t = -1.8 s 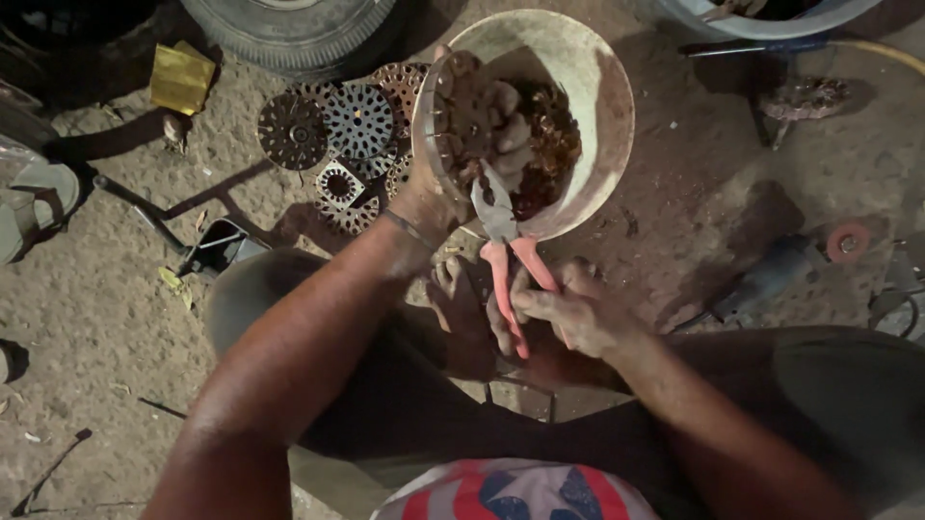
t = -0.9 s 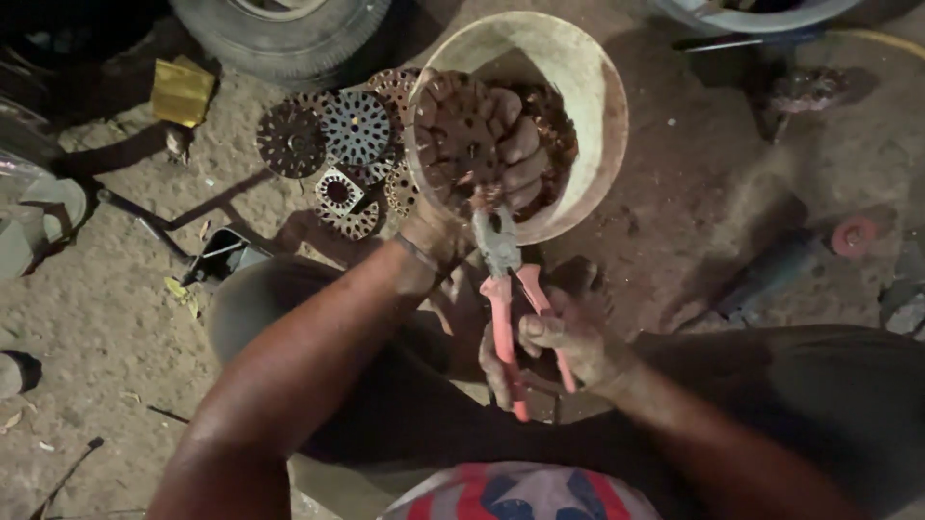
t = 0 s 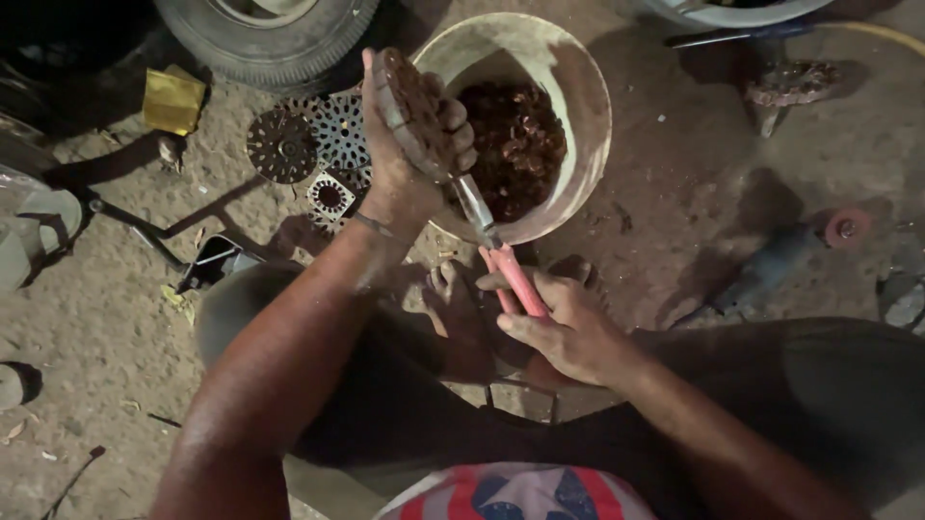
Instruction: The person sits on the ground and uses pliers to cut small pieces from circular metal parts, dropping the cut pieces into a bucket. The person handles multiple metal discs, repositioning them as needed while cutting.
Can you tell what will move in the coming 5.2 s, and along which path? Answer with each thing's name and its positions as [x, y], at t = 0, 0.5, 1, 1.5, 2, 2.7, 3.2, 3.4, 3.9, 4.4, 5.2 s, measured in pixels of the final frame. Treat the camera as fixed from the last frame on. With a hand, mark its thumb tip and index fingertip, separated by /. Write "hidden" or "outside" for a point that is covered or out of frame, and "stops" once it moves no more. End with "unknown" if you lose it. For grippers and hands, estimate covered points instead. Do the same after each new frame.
pink-handled pliers: [500, 257] [558, 219] [541, 238] [491, 297] [551, 234] [495, 267] [529, 229] [507, 253] [545, 205] [515, 245] [573, 205]
rusty slotted metal stator disc: [413, 116] [461, 150] [476, 153] [465, 154] [483, 154] [428, 144] [445, 145] [430, 136] [442, 136] [442, 136] [418, 133]
left hand: [360, 57]/[434, 90] [462, 72]/[496, 86] [462, 85]/[487, 102] [440, 101]/[510, 118] [480, 75]/[507, 92] [364, 84]/[441, 103] [391, 76]/[463, 118] [372, 74]/[445, 110] [427, 55]/[471, 84] [407, 48]/[449, 106] [375, 57]/[453, 113]
right hand: [509, 321]/[491, 280] [576, 275]/[584, 234] [546, 280]/[559, 280] [519, 328]/[478, 316] [551, 278]/[574, 257] [500, 308]/[481, 323] [517, 273]/[506, 272] [500, 309]/[490, 292] [551, 246]/[539, 213] [514, 284]/[520, 282] [557, 247]/[538, 249]

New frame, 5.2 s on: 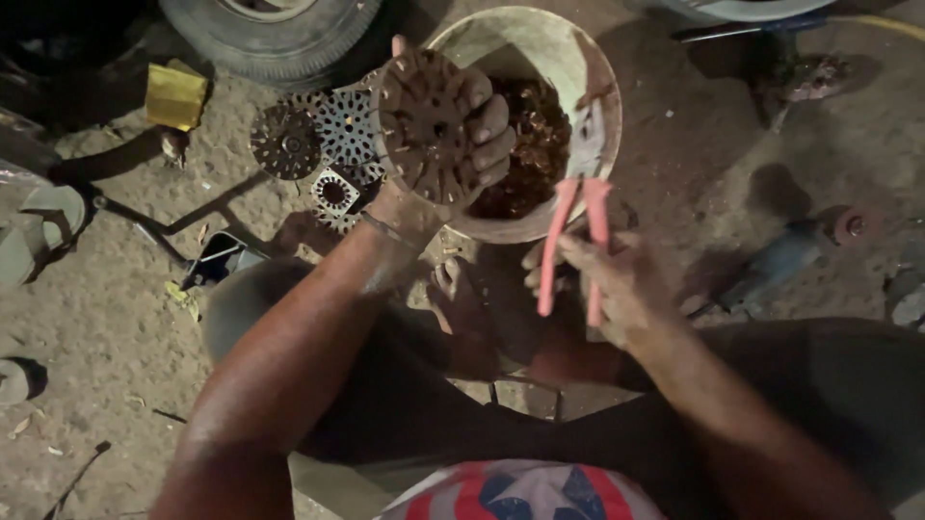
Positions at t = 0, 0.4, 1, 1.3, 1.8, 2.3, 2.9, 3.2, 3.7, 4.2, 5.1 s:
pink-handled pliers: [582, 199] [514, 249] [556, 234] [540, 243] [498, 260] [520, 274] [526, 248] [503, 255] [526, 251] [549, 240] [526, 237]
rusty slotted metal stator disc: [426, 127] [424, 123] [484, 153] [482, 152] [435, 138] [434, 129] [434, 134] [441, 140] [453, 159] [471, 171] [436, 133]
left hand: [383, 49]/[463, 106] [382, 42]/[444, 91] [491, 80]/[497, 111] [491, 78]/[499, 94] [373, 65]/[447, 109] [371, 54]/[439, 103] [392, 34]/[472, 107] [421, 44]/[480, 115] [472, 69]/[503, 129] [508, 110]/[508, 118] [392, 39]/[460, 94]
right hand: [566, 243]/[546, 244] [514, 299]/[503, 282] [560, 273]/[575, 242] [541, 284]/[551, 278] [501, 302]/[486, 322] [512, 321]/[491, 295] [518, 301]/[503, 284] [508, 313]/[498, 271] [536, 303]/[531, 270] [560, 288]/[584, 277] [523, 273]/[511, 285]

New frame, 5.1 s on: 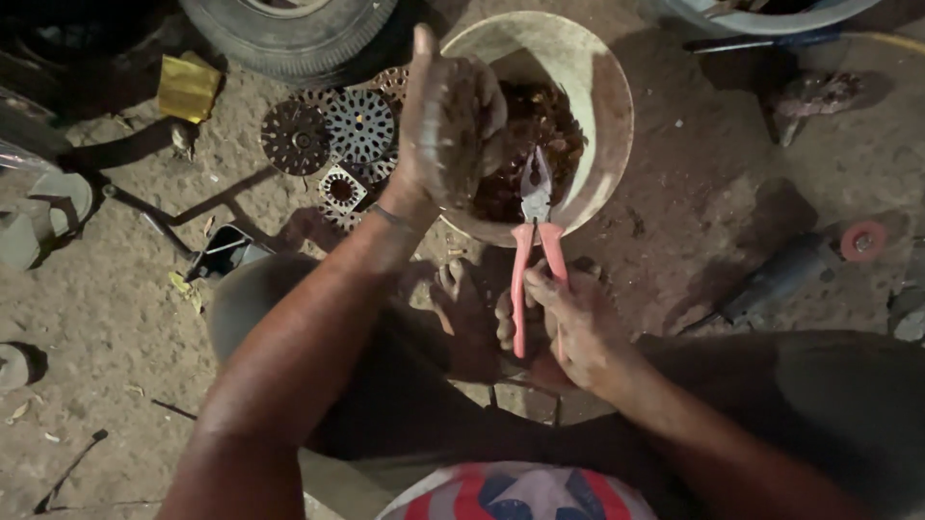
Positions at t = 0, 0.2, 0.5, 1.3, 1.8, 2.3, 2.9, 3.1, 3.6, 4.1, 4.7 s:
pink-handled pliers: [536, 240] [546, 241] [534, 253] [529, 273] [541, 247] [533, 254] [539, 255] [541, 260] [533, 253] [504, 300] [550, 241]
rusty slotted metal stator disc: [451, 133] [448, 131] [455, 153] [494, 173] [451, 136] [445, 159] [470, 187] [491, 183] [481, 157] [471, 199] [468, 159]
left hand: [412, 38]/[476, 95] [399, 33]/[476, 101] [442, 48]/[493, 132] [480, 79]/[507, 112] [387, 37]/[464, 92] [427, 31]/[485, 120] [504, 80]/[512, 146] [520, 90]/[505, 138] [487, 50]/[507, 107] [453, 82]/[515, 160] [418, 57]/[492, 121]
right hand: [532, 275]/[519, 287] [533, 287]/[519, 285] [536, 313]/[515, 280] [537, 308]/[531, 332] [538, 283]/[525, 300] [523, 304]/[512, 290] [542, 313]/[543, 287] [535, 309]/[532, 281] [523, 301]/[514, 260] [538, 332]/[512, 391] [530, 269]/[513, 271]

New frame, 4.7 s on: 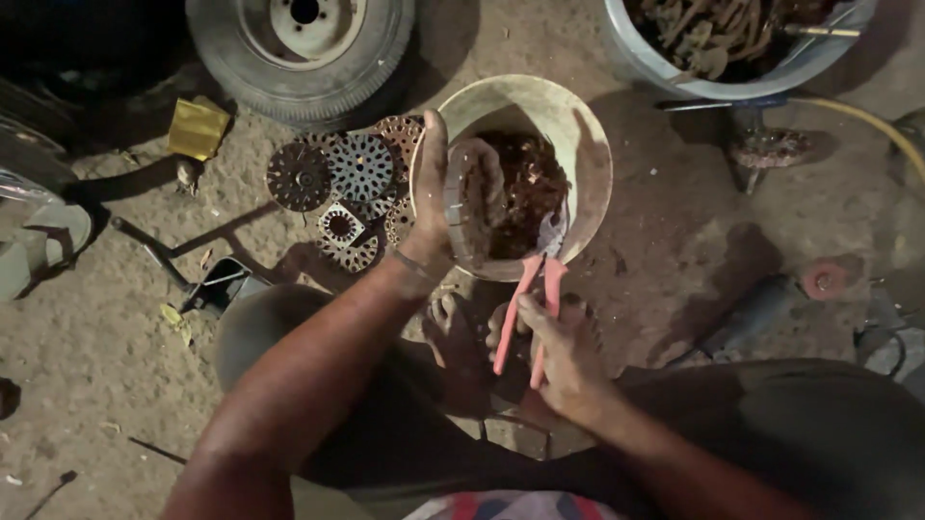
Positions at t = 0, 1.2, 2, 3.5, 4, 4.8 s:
pink-handled pliers: [541, 277] [520, 295] [540, 271] [502, 310] [502, 291] [517, 283]
left hand: [425, 113]/[489, 170] [455, 113]/[489, 159] [420, 91]/[485, 150] [412, 110]/[482, 161] [391, 116]/[459, 167] [435, 109]/[484, 168]
right hand: [523, 303]/[506, 305] [521, 346]/[520, 351] [526, 316]/[515, 308] [528, 353]/[529, 373] [509, 335]/[492, 347] [514, 347]/[506, 286]

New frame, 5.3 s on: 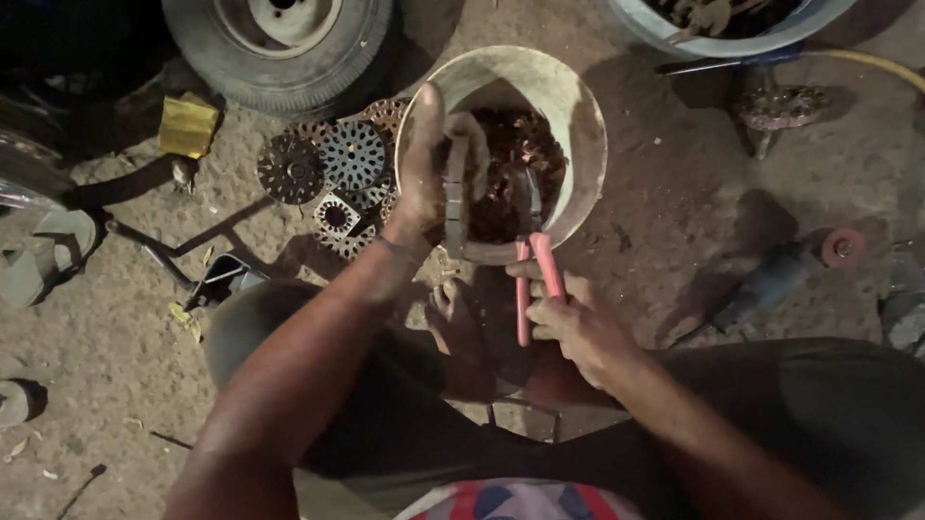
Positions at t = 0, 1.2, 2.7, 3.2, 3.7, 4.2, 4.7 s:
pink-handled pliers: [533, 250] [505, 283] [511, 285] [512, 279] [481, 316] [515, 273] [512, 266]
rusty slotted metal stator disc: [457, 195] [457, 191] [448, 217] [453, 196] [435, 207] [428, 182] [436, 192]
left hand: [419, 89]/[470, 154] [377, 104]/[452, 139] [485, 129]/[499, 183] [470, 96]/[481, 174] [366, 107]/[462, 157] [383, 80]/[439, 143] [411, 82]/[461, 155]
right hand: [534, 305]/[518, 270] [521, 314]/[495, 355] [518, 335]/[524, 327] [511, 329]/[522, 331] [520, 352]/[502, 397] [501, 315]/[482, 317] [502, 324]/[494, 280]

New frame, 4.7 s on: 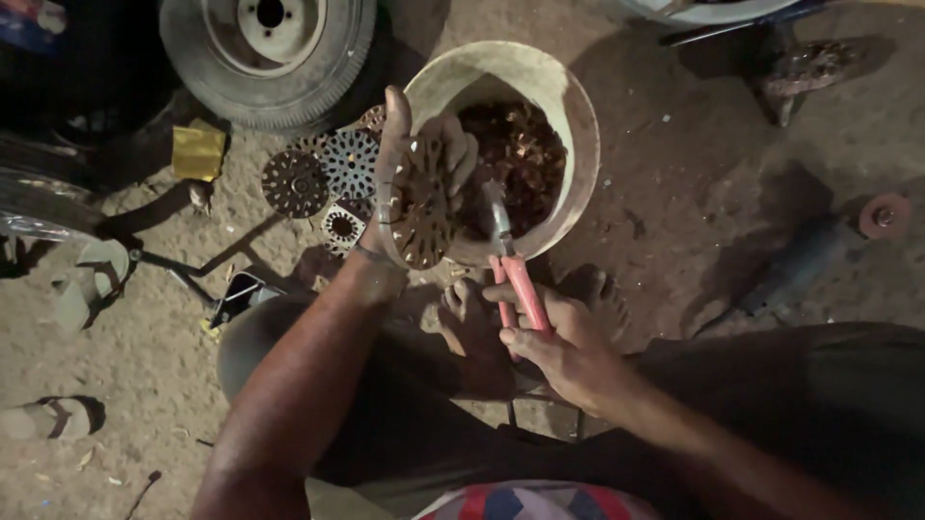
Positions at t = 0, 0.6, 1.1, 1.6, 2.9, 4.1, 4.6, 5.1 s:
pink-handled pliers: [509, 267] [504, 268] [488, 290] [462, 300] [516, 262] [486, 301] [483, 268] [522, 254]
rusty slotted metal stator disc: [422, 199] [437, 187] [436, 194] [412, 207] [437, 206] [435, 211] [423, 182] [407, 194]
left hand: [385, 91]/[444, 160] [421, 90]/[440, 140] [383, 97]/[437, 143] [400, 121]/[462, 187] [405, 118]/[490, 150] [410, 111]/[478, 176] [318, 114]/[370, 162] [363, 101]/[433, 158]
right hand: [500, 328]/[493, 282] [510, 330]/[500, 281] [502, 339]/[503, 352] [497, 350]/[495, 358] [509, 315]/[505, 308] [491, 364]/[505, 378] [487, 317]/[477, 340] [510, 295]/[497, 302]

